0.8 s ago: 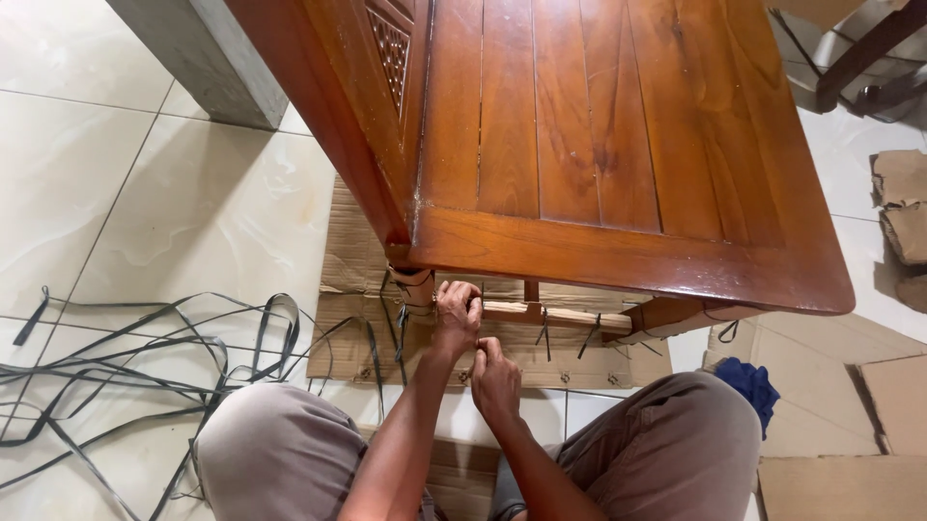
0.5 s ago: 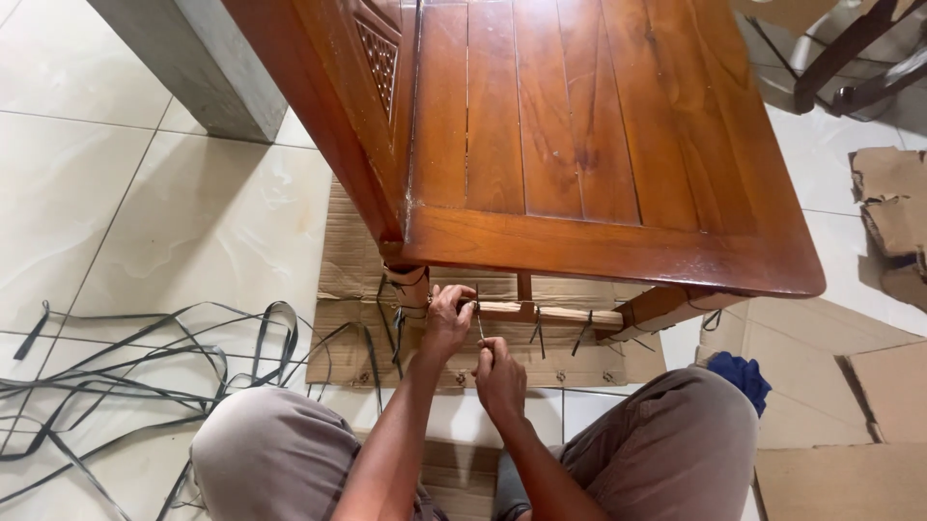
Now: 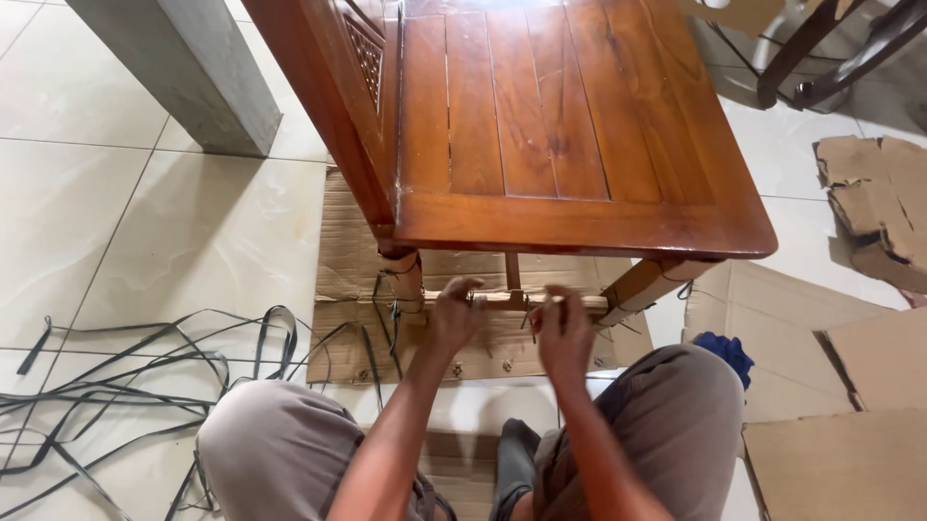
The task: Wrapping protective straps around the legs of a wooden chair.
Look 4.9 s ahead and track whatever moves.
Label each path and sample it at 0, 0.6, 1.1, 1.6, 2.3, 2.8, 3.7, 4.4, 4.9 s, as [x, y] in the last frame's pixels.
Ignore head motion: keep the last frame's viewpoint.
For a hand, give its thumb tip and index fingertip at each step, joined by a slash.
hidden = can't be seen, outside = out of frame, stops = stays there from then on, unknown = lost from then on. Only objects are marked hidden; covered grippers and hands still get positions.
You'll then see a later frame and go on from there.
wooden chair: [539, 104] [539, 104] [538, 112] [534, 101] [534, 89] [538, 101] [544, 113] [552, 110] [552, 122]
flat cardboard sheet: [471, 268] [471, 268] [471, 268] [478, 264] [480, 247] [479, 261] [505, 277] [478, 263] [478, 284]
left hand: [482, 300]/[484, 285] [444, 278]/[433, 278] [407, 238]/[370, 207] [406, 225]/[376, 203] [401, 187]/[372, 174] [380, 181]/[327, 170] [564, 233]/[469, 211] [491, 181]/[444, 162] [477, 181]/[461, 185]
right hand: [551, 304]/[544, 290] [701, 277]/[690, 280] [756, 262]/[736, 259] [766, 234]/[736, 203] [730, 202]/[717, 201] [716, 266]/[683, 262] [679, 258]/[657, 246] [633, 264]/[612, 252] [627, 249]/[606, 238]

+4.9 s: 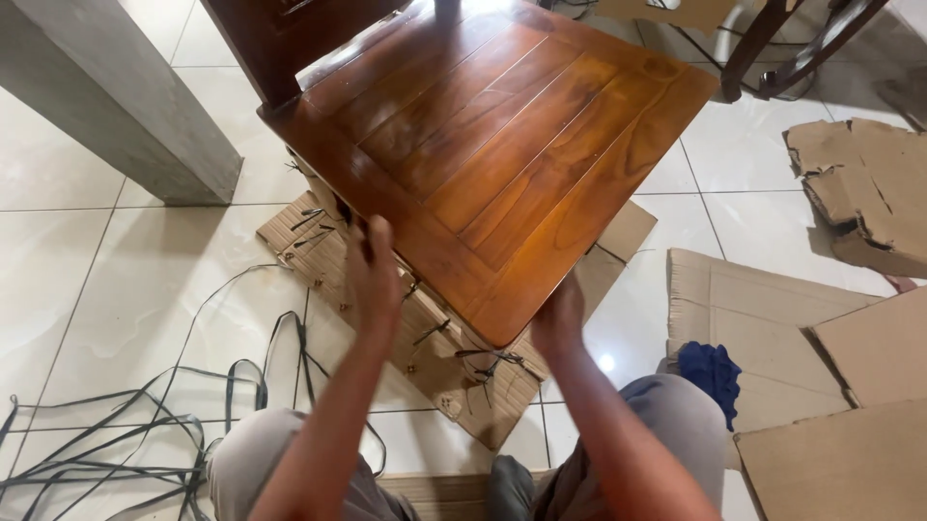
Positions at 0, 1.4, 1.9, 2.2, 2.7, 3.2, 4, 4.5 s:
wooden chair: [485, 137] [452, 121] [476, 128] [477, 127] [461, 120] [453, 131] [465, 141] [471, 157]
flat cardboard sheet: [442, 307] [450, 284] [460, 292] [443, 279] [455, 269] [445, 281] [458, 300] [458, 300]
left hand: [382, 222]/[378, 222] [425, 298]/[392, 262] [339, 271]/[346, 255] [356, 262]/[295, 199] [323, 246]/[274, 240] [303, 234]/[255, 220] [502, 370]/[505, 343] [500, 376]/[499, 359]
right hand: [571, 263]/[550, 253] [550, 192]/[510, 204] [552, 247]/[510, 247] [535, 263]/[485, 257] [628, 260]/[615, 260] [592, 300]/[578, 292] [588, 324]/[571, 307] [577, 352]/[572, 331]

